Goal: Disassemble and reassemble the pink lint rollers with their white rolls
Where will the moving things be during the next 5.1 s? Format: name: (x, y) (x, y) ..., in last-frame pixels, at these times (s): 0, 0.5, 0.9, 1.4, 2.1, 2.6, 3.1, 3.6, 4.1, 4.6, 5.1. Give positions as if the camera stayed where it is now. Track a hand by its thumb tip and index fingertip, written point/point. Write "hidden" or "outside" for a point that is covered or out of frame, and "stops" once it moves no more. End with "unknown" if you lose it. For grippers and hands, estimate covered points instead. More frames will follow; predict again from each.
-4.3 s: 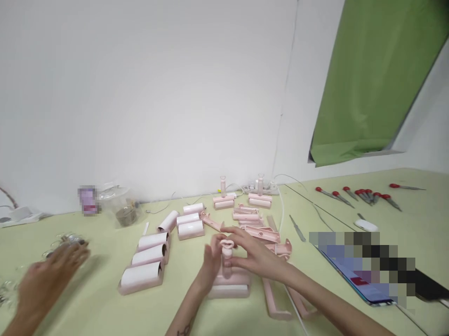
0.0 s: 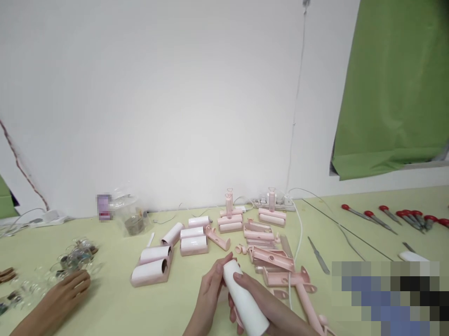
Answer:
white lint roll: (245, 299) (235, 278) (237, 287) (243, 294) (237, 278) (209, 270) (208, 270) (216, 279) (221, 280) (227, 284) (237, 326)
pink roller frame: hidden hidden hidden hidden hidden (258, 248) (245, 265) (227, 278) (233, 282) (241, 291) (247, 334)
right hand: (233, 269)/(227, 282) (251, 253)/(241, 253) (246, 261)/(238, 251) (244, 264)/(238, 251) (236, 304)/(237, 236) (258, 253)/(252, 245) (243, 251)/(241, 250) (225, 260)/(219, 254) (229, 264)/(224, 258) (236, 264)/(233, 254) (255, 324)/(248, 312)

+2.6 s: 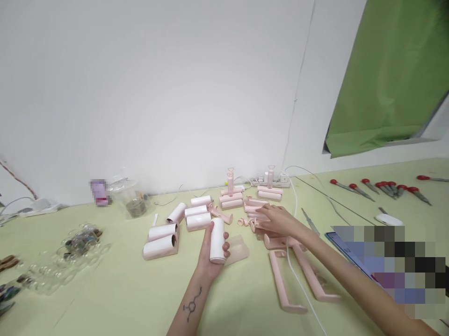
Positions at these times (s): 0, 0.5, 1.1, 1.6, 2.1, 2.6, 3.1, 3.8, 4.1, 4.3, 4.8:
white lint roll: (217, 240) (217, 240) (224, 247) (230, 247) (236, 249) (246, 281) (246, 286) (248, 294) (246, 300) (242, 294) (246, 246)
translucent pink roller cover: (237, 250) (237, 250) (237, 250) (237, 250) (237, 250) (237, 250) (237, 250) (237, 250) (237, 250) (237, 250) (226, 258)
pink roller frame: (260, 219) (251, 233) (235, 245) (241, 247) (249, 253) (255, 285) (257, 294) (259, 298) (259, 307) (256, 296) (255, 239)
left hand: (215, 222)/(222, 228) (211, 224)/(214, 225) (219, 228)/(224, 226) (227, 229)/(227, 223) (255, 253)/(235, 226) (256, 313)/(246, 255) (259, 325)/(247, 257) (258, 334)/(252, 270) (255, 333)/(252, 273) (247, 322)/(244, 266) (239, 284)/(214, 231)
right hand: (260, 224)/(254, 217) (249, 221)/(246, 221) (234, 230)/(226, 226) (237, 233)/(231, 229) (244, 233)/(240, 225) (262, 277)/(255, 269) (261, 278)/(260, 278) (264, 287)/(263, 287) (262, 292)/(266, 291) (267, 299)/(256, 271) (251, 238)/(242, 224)

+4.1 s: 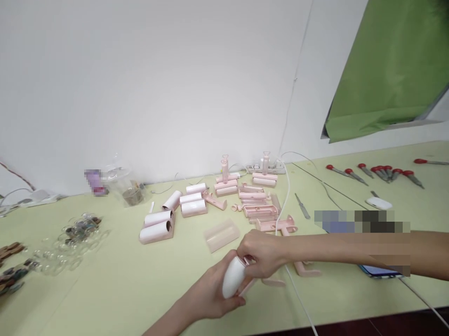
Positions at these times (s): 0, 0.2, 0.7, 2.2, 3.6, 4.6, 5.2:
white lint roll: (234, 277) (230, 272) (233, 231) (222, 242) (221, 244) (218, 246) (223, 248)
translucent pink roller cover: (221, 236) (221, 236) (216, 238) (223, 246) (222, 247) (222, 250) (224, 252)
pink roller frame: (246, 283) (243, 274) (241, 225) (217, 233) (217, 234) (209, 242) (222, 238)
left hand: (240, 304)/(241, 254) (234, 295)/(234, 247) (228, 263)/(206, 216) (214, 251)/(210, 230) (214, 250)/(210, 231) (222, 258)/(208, 246) (214, 248)/(201, 214)
right hand: (248, 269)/(252, 269) (252, 276)/(244, 252) (239, 222)/(232, 209) (224, 203)/(221, 196) unknown

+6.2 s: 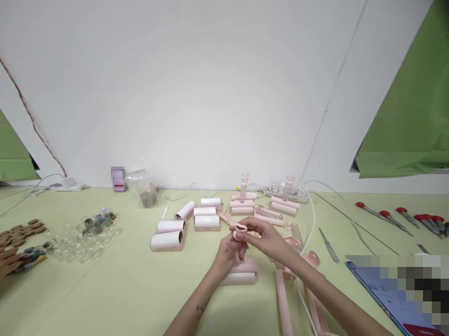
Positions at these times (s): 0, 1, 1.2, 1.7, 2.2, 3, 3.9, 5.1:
white lint roll: (239, 277) (239, 277) (239, 277) (239, 277) (239, 276) (259, 222) stops
translucent pink roller cover: (239, 282) (239, 282) (239, 282) (239, 282) (240, 282) (259, 226) stops
pink roller frame: (243, 266) (243, 266) (243, 266) (243, 266) (240, 265) (260, 215) stops
pink tube handle: (240, 250) (237, 250) (237, 251) (238, 252) (240, 252) (261, 203) stops
pink heart-loop handle cap: (239, 230) (237, 231) (237, 230) (238, 230) (242, 229) (263, 190) stops
white lint roll: (167, 240) (167, 240) (167, 240) (167, 240) (167, 240) hidden (259, 241) (242, 252)
translucent pink roller cover: (168, 247) (168, 247) (168, 247) (168, 247) (168, 247) hidden (249, 232) (226, 260)
left hand: (235, 242)/(244, 248) (228, 228)/(243, 253) (232, 229)/(242, 254) (234, 227)/(242, 245) (227, 229)/(240, 239) unknown
right hand: (238, 230)/(239, 232) (237, 233)/(234, 235) (228, 237)/(226, 231) (226, 229)/(211, 229) (238, 241)/(232, 232) (261, 197)/(267, 183) (262, 226)/(246, 230) (234, 233)/(231, 241)

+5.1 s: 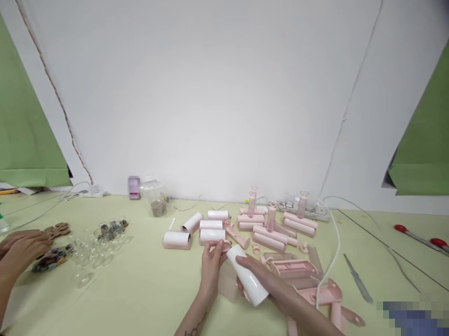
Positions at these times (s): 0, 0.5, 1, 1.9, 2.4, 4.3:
white lint roll: (247, 275) (247, 278) (229, 257) (232, 255) (242, 275) (212, 263)
left hand: (225, 243)/(227, 246) (227, 250)/(233, 243) (212, 242)/(215, 235) (226, 261)/(226, 252) (246, 284)/(242, 259) (210, 245)/(215, 244)
right hand: (238, 253)/(235, 261) (235, 261)/(234, 260) (245, 245)/(236, 250) (242, 260)/(242, 239) (237, 275)/(240, 243) (288, 283)/(275, 264)

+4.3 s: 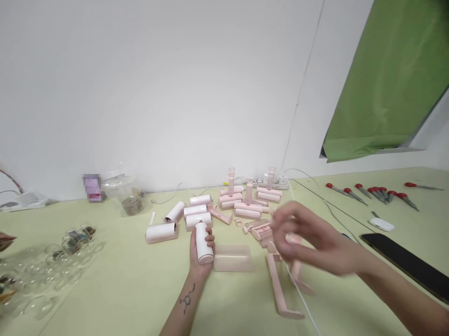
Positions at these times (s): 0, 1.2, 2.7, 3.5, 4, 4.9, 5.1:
white lint roll: (203, 243) (199, 235) (236, 234) (239, 270) (252, 299) (230, 260) (230, 252)
pink roller frame: (220, 215) (221, 215) (245, 221) (247, 259) (262, 286) (240, 257) (240, 250)
left hand: (198, 228)/(203, 226) (193, 222)/(200, 221) (225, 219)/(220, 216) (246, 276)/(239, 253) (256, 300)/(256, 295) (248, 256)/(234, 249) (249, 245)/(235, 240)
right hand: (275, 237)/(263, 225) (224, 215)/(220, 211) (253, 219)/(242, 219) (244, 263)/(241, 248) (259, 304)/(262, 276) (250, 273)/(241, 253) (244, 271)/(239, 246)

